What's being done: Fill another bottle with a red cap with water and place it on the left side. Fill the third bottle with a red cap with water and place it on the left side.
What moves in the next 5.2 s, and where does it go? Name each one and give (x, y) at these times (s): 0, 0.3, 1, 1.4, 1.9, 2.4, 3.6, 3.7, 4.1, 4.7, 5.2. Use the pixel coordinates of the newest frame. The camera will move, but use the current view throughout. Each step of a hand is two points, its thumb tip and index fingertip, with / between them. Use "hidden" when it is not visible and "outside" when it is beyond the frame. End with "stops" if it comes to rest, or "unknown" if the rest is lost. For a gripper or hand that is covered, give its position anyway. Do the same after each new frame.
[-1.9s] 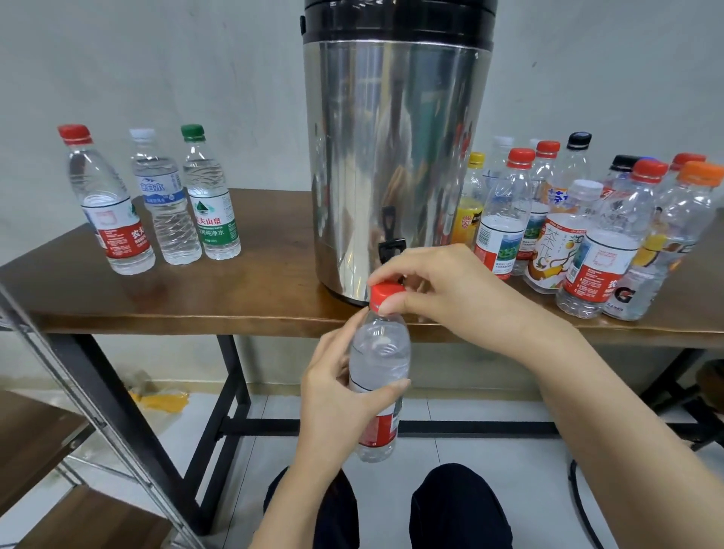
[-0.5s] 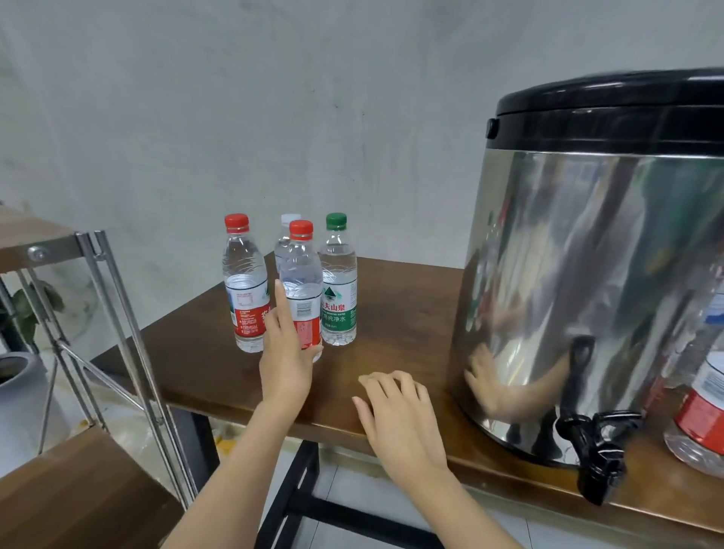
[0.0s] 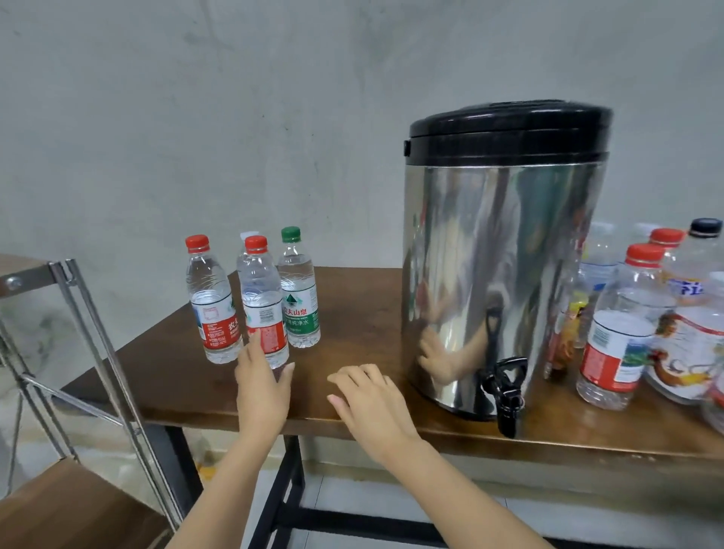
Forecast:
clear water bottle with red and white label: (622, 331) (622, 331) (622, 331) (646, 345) (626, 456) (584, 430) (510, 515) (510, 513) (507, 507) (503, 500) (507, 498)
red bottle cap: (645, 254) (645, 254) (645, 254) (672, 252) (641, 335) (572, 328) (404, 406) stops
black dispenser tap lever: (510, 372) (510, 372) (510, 372) (510, 372) (510, 372) (510, 372) (509, 366) (509, 367) (510, 393) (501, 403) (486, 398)
left hand: (290, 365)/(258, 329) (390, 346)/(386, 321) (673, 401)/(669, 380) (651, 294)/(643, 250) (637, 330)/(659, 295) (584, 328)/(585, 296) (518, 378)/(522, 345) (515, 376)/(521, 350) (515, 411)/(518, 409) (489, 420)/(492, 405) (477, 415)/(484, 403)
right hand: (330, 392)/(328, 374) (426, 397)/(413, 378) (590, 313)/(663, 279) (614, 337)/(670, 281) (583, 452)/(606, 358) (547, 442)/(593, 359) (483, 508)/(520, 458) (482, 507)/(520, 455) (475, 497)/(515, 449) (474, 487)/(512, 439) (474, 487)/(521, 437)

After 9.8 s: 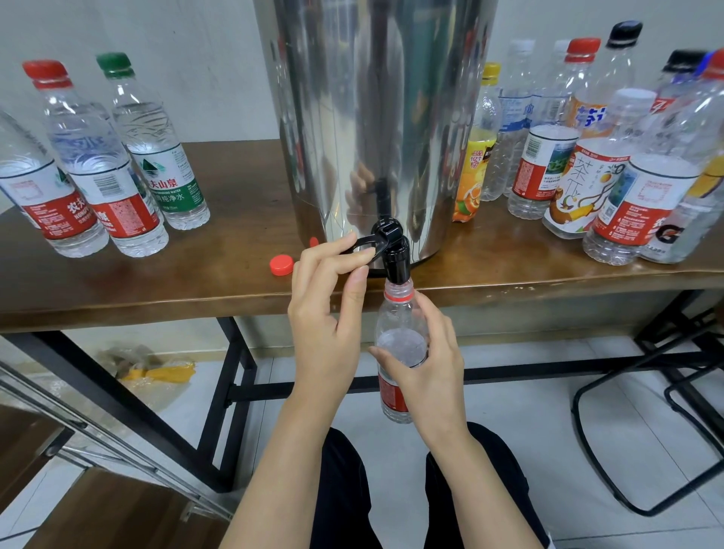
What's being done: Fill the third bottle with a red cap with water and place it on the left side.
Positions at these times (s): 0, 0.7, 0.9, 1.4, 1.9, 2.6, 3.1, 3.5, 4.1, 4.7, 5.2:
clear water bottle with red and white label: (400, 351) (399, 352) (401, 352) (402, 352) (403, 358) (403, 353) (400, 349) (403, 346) (398, 356) (383, 356) (363, 362)
red bottle cap: (282, 265) (282, 265) (282, 265) (282, 265) (282, 265) (282, 265) (282, 265) (282, 265) (281, 262) (333, 270) (342, 293)
black dispenser tap lever: (366, 243) (365, 244) (366, 244) (366, 244) (366, 243) (365, 244) (387, 227) (394, 214) (387, 209) stops
left hand: (355, 268)/(369, 252) (356, 267)/(370, 251) (355, 268)/(369, 252) (357, 267)/(369, 252) (354, 267)/(369, 251) (357, 266)/(370, 252) (385, 214)/(387, 216) (403, 189)/(410, 183) (296, 264)/(280, 236) (350, 279)/(340, 252) (365, 310)/(363, 271)
right hand: (368, 350)/(410, 292) (368, 351)/(408, 292) (368, 352)/(408, 294) (371, 353)/(411, 298) (373, 360)/(410, 308) (373, 357)/(411, 302) (371, 353)/(407, 294) (374, 350)/(410, 291) (369, 360)/(403, 301) (350, 365)/(385, 296) (326, 373)/(356, 303)

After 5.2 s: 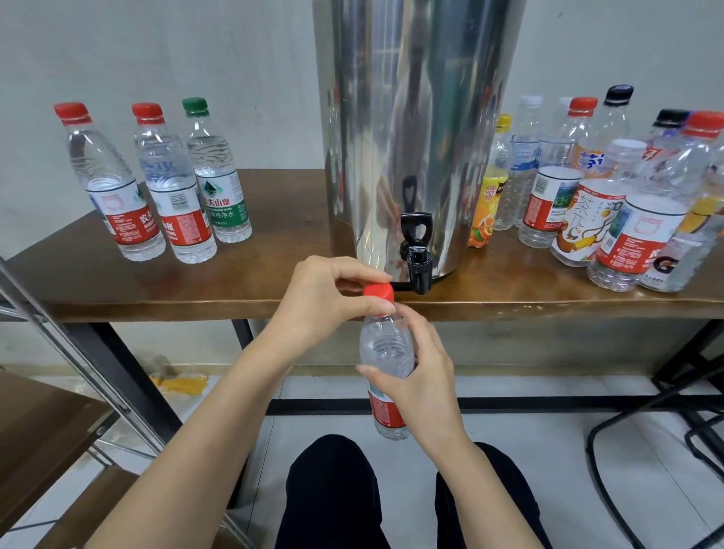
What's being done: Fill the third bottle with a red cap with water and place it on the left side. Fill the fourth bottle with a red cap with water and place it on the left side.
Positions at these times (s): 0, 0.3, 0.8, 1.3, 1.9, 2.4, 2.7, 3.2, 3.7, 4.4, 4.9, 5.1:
clear water bottle with red and white label: (387, 362) (383, 362) (355, 336) (274, 217) (257, 176) stops
clear water bottle with red and white label: (650, 208) (650, 208) (650, 208) (650, 208) (650, 208) (650, 208) (650, 208) (650, 208) (650, 208) (651, 217) (621, 214) (599, 224)
red bottle cap: (379, 292) (378, 294) (339, 262) (257, 120) (244, 106) stops
red bottle cap: (705, 122) (705, 122) (705, 122) (705, 122) (705, 122) (705, 122) (705, 122) (705, 122) (705, 122) (691, 124) (676, 128) (644, 125)
left hand: (396, 308)/(395, 277) (374, 296)/(391, 277) (360, 266)/(357, 234) (210, 229)/(189, 218) (206, 225)/(174, 210) (204, 225)/(182, 208) (204, 235)/(189, 220) (344, 205)/(338, 165) (565, 234)/(554, 217) (528, 241)/(522, 220) (614, 276)/(575, 216) (607, 299)/(570, 225)
right hand: (356, 367)/(387, 304) (352, 365)/(384, 300) (328, 343)/(350, 276) (241, 212)/(277, 139) (230, 165)/(265, 121) (234, 171)/(267, 123) (244, 198)/(256, 139) (443, 190)/(451, 139) (650, 234)/(692, 192) (647, 144)/(713, 98) (631, 153)/(688, 88) (600, 186)/(694, 111)

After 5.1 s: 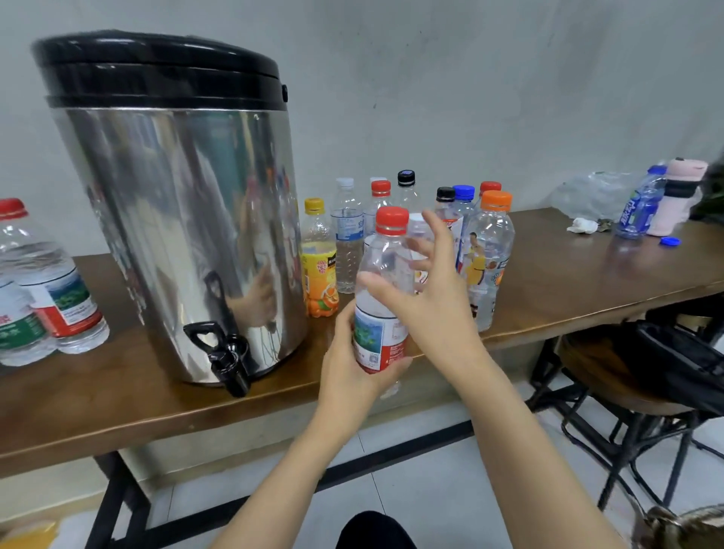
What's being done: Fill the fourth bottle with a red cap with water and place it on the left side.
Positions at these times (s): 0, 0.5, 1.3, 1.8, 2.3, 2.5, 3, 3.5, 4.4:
clear water bottle with red and white label: (382, 302) (321, 381) (289, 412) (292, 441) (275, 457) (270, 456) (263, 448) (259, 442) (262, 456)
red bottle cap: (391, 218) (311, 302) (113, 335) (114, 407) stops
black dispenser tap lever: (206, 336) (206, 336) (206, 336) (206, 336) (216, 335) (214, 336) (207, 367) (194, 367) (194, 366)
left hand: (412, 364)/(370, 301) (247, 334)/(256, 282) (150, 330)/(130, 303) (158, 371)/(146, 348) (228, 347)/(234, 317) (227, 343)/(228, 328) (225, 384)/(214, 375) (188, 377)/(195, 373) (186, 377)/(196, 374)
right hand: (361, 276)/(420, 207) (283, 405)/(320, 334) (242, 436)/(286, 365) (253, 456)/(294, 397) (238, 479)/(275, 407) (234, 478)/(268, 404) (218, 453)/(262, 400) (220, 451)/(266, 389) (221, 466)/(260, 396)

